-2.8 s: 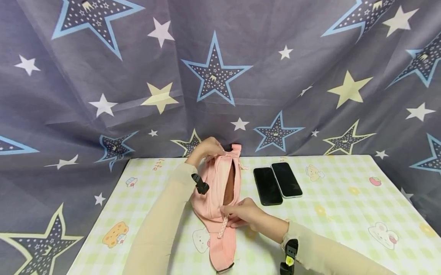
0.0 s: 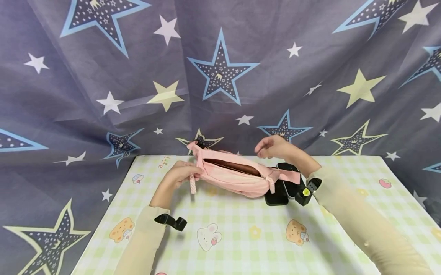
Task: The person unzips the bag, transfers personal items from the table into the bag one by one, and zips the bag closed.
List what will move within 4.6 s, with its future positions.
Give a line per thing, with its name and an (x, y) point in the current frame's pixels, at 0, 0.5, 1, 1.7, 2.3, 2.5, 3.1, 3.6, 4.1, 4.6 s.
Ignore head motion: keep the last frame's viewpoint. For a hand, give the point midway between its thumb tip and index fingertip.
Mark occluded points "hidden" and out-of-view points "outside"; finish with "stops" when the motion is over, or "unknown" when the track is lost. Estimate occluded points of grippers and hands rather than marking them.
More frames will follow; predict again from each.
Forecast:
pink fabric waist bag: (233, 174) (233, 173) (236, 166) (231, 172) stops
left hand: (198, 171) (195, 162) (197, 160) (192, 157) (189, 152) (189, 151) (188, 144) (257, 172) (261, 171) (261, 170)
right hand: (251, 155) (261, 173) (267, 155) (262, 157) (260, 155) (260, 157) (257, 159) (258, 158) (259, 159) (261, 159)

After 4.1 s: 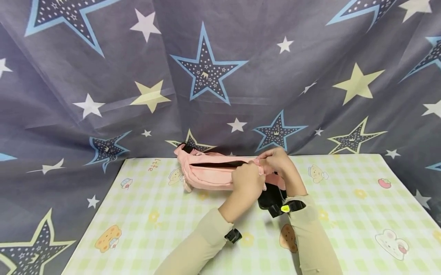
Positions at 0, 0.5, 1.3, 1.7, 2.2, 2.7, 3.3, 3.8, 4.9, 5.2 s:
left hand: (253, 173) (253, 173) (247, 171) (240, 165) (235, 162) (231, 161) (230, 158) (216, 152) (205, 155) (201, 155)

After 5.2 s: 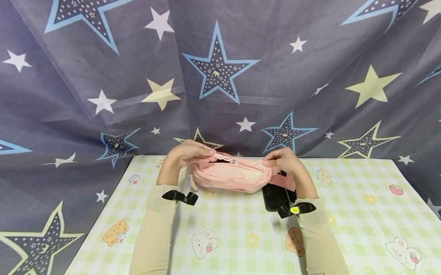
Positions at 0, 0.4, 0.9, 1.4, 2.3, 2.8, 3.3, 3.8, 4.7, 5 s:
left hand: (209, 153) (203, 150) (192, 148) (186, 147) (173, 148) (172, 146) (168, 147) (179, 148) (191, 158) (191, 159)

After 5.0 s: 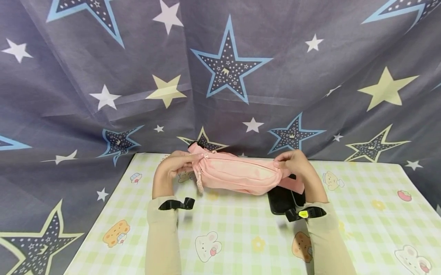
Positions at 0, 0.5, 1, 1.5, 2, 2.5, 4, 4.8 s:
right hand: (268, 162) (277, 157) (274, 157) (275, 157) (274, 143) (217, 170) (198, 178) (204, 172)

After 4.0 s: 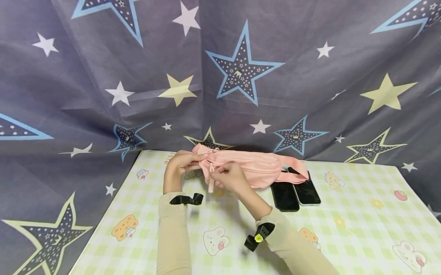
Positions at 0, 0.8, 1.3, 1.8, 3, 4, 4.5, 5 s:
right hand: (208, 175) (214, 169) (216, 169) (219, 167) (228, 167) (256, 166) (274, 171) (276, 173)

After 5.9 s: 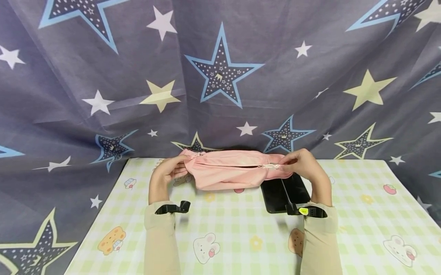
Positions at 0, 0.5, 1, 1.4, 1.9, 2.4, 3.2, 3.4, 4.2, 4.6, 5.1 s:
left hand: (184, 159) (184, 159) (183, 159) (185, 158) (188, 157) (187, 158) (204, 166) (218, 174) (226, 175) (224, 172) (214, 161)
right hand: (274, 166) (282, 164) (283, 164) (278, 178) (279, 190) (277, 187) (275, 190) (275, 189) (268, 177) (234, 156) (229, 152)

